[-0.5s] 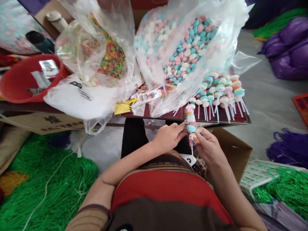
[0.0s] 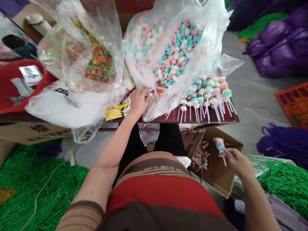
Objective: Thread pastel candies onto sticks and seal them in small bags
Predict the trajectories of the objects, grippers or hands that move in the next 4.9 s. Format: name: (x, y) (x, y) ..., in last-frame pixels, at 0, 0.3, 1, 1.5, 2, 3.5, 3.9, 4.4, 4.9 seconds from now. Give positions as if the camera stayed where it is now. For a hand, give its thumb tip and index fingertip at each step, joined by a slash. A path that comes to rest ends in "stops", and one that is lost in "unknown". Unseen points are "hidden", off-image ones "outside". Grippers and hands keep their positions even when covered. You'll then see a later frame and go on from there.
pastel candy skewer with blue top: hidden hidden hidden hidden hidden (215, 95) (221, 78) (185, 110) (186, 89)
small clear printed candy bag: (148, 96) (148, 94) (147, 94) (150, 93) (151, 107) (147, 114) (142, 115) (149, 113) (158, 117)
left hand: (148, 96)/(148, 92) (145, 95)/(146, 95) (138, 88)/(141, 89) (149, 87)/(148, 92) (142, 102)/(143, 113) (149, 111)/(150, 113) (145, 113)/(144, 112) (144, 117)/(147, 117) (152, 118)/(155, 119)
right hand: (222, 149)/(224, 153) (215, 146)/(214, 143) (202, 140)/(199, 136) (152, 88)/(153, 84) (159, 99)/(162, 113) (205, 99)/(206, 99) (208, 97)/(205, 100) (193, 122)/(192, 123) (181, 114)/(179, 116)

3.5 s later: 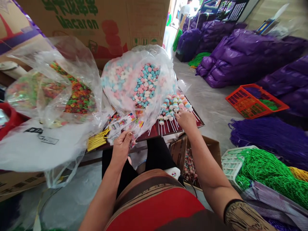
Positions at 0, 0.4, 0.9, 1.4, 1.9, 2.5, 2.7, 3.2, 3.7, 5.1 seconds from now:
pastel candy skewer with blue top: (182, 109) (180, 98) (161, 126) (156, 110) (143, 128) (165, 116) (159, 126) (156, 131) stops
small clear printed candy bag: (132, 135) (126, 138) (130, 135) (139, 137) (138, 137) (130, 134) (126, 135) (131, 138) stops
left hand: (132, 132)/(134, 134) (128, 135)/(128, 134) (128, 139)/(131, 139) (135, 139)/(139, 139) (134, 137)/(139, 137) (125, 136)/(128, 136) (121, 138)/(124, 138) (126, 140)/(129, 140) (128, 140)/(131, 140) (129, 139)/(131, 138)
right hand: (176, 114)/(178, 113) (176, 112)/(176, 114) (169, 134)/(170, 135) (157, 130)/(157, 132) (150, 141)/(151, 142) (160, 135)/(160, 136) (168, 135)/(168, 137) (174, 130)/(174, 132) (175, 129)/(175, 130) (174, 132)/(176, 134)

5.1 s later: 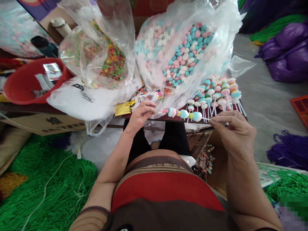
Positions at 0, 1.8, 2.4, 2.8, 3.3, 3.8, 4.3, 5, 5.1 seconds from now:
pastel candy skewer with blue top: (186, 114) hidden (198, 81) (167, 96) (179, 87) (184, 117) stops
left hand: (154, 113)/(156, 113) (154, 111)/(155, 111) (157, 115)/(158, 116) (159, 115)/(159, 117) (153, 111)/(154, 113) (147, 111)/(148, 112) (152, 113)/(154, 114) stops

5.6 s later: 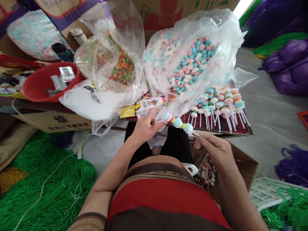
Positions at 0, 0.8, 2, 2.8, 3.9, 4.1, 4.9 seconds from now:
pastel candy skewer with blue top: (178, 123) (172, 126) (182, 109) (172, 117) (182, 121) (186, 123) (184, 125)
small clear printed candy bag: (159, 117) (162, 115) (163, 125) (162, 122) (156, 117) (159, 119) (161, 122)
left hand: (162, 121)/(159, 110) (157, 117)/(160, 114) (159, 124)/(160, 124) (160, 121)/(159, 123) (148, 116)/(149, 118) (152, 118)/(153, 119) (155, 120)/(156, 121)
right hand: (198, 137)/(192, 135) (189, 141)/(183, 140) (169, 121)/(172, 128) (168, 128)/(168, 126) (198, 131)/(194, 131) (204, 128)/(200, 128) (204, 127)/(200, 128)

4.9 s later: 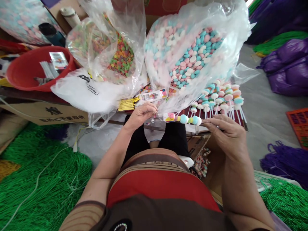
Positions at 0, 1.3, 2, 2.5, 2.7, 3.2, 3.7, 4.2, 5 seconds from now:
pastel candy skewer with blue top: (184, 119) (171, 115) (162, 125) (164, 123) (164, 121) (162, 115) (159, 105) (154, 106) (163, 98)
small clear printed candy bag: (162, 116) (162, 107) (152, 108) (158, 115) (159, 111) (155, 106) (151, 90) (149, 97) (163, 93)
left hand: (156, 114)/(157, 115) (171, 108)/(171, 108) (160, 111)/(164, 103) (153, 109)/(168, 94) (167, 108)/(169, 108) (165, 105)/(166, 107) (155, 109)/(166, 102) (154, 98)/(159, 100) (169, 114)/(167, 117)
right hand: (205, 122)/(200, 123) (182, 127)/(179, 127) (175, 132)/(166, 135) (175, 133)/(167, 137) (173, 131)/(167, 136) (171, 128)/(165, 133) (167, 130)/(162, 133) (164, 129)/(159, 131) (170, 125)/(167, 127)

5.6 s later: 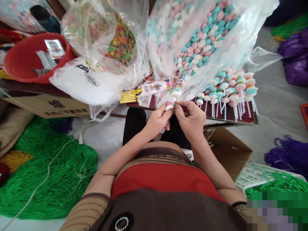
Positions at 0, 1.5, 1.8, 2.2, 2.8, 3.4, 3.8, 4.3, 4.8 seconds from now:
pastel candy skewer with blue top: (178, 89) (179, 99) (178, 99) (177, 99) (176, 99) (182, 101) (177, 89) (176, 97) (179, 96)
small clear printed candy bag: (179, 85) (181, 96) (180, 96) (178, 96) (177, 96) (183, 98) (178, 86) (177, 93) (181, 92)
left hand: (174, 109)/(176, 106) (170, 111)/(173, 101) (170, 110)/(172, 101) (169, 109)/(168, 96) (170, 111)/(169, 97) (178, 110)/(177, 111) (170, 104)/(169, 104) (169, 107)/(167, 103) (165, 109)/(167, 110)
right hand: (177, 105)/(175, 105) (174, 112)/(174, 110) (176, 111)/(175, 112) (174, 112)/(175, 112) (177, 109)/(174, 109) (177, 114)/(175, 114) (171, 115)/(170, 113) (163, 119)/(167, 123) (169, 117)/(172, 122)

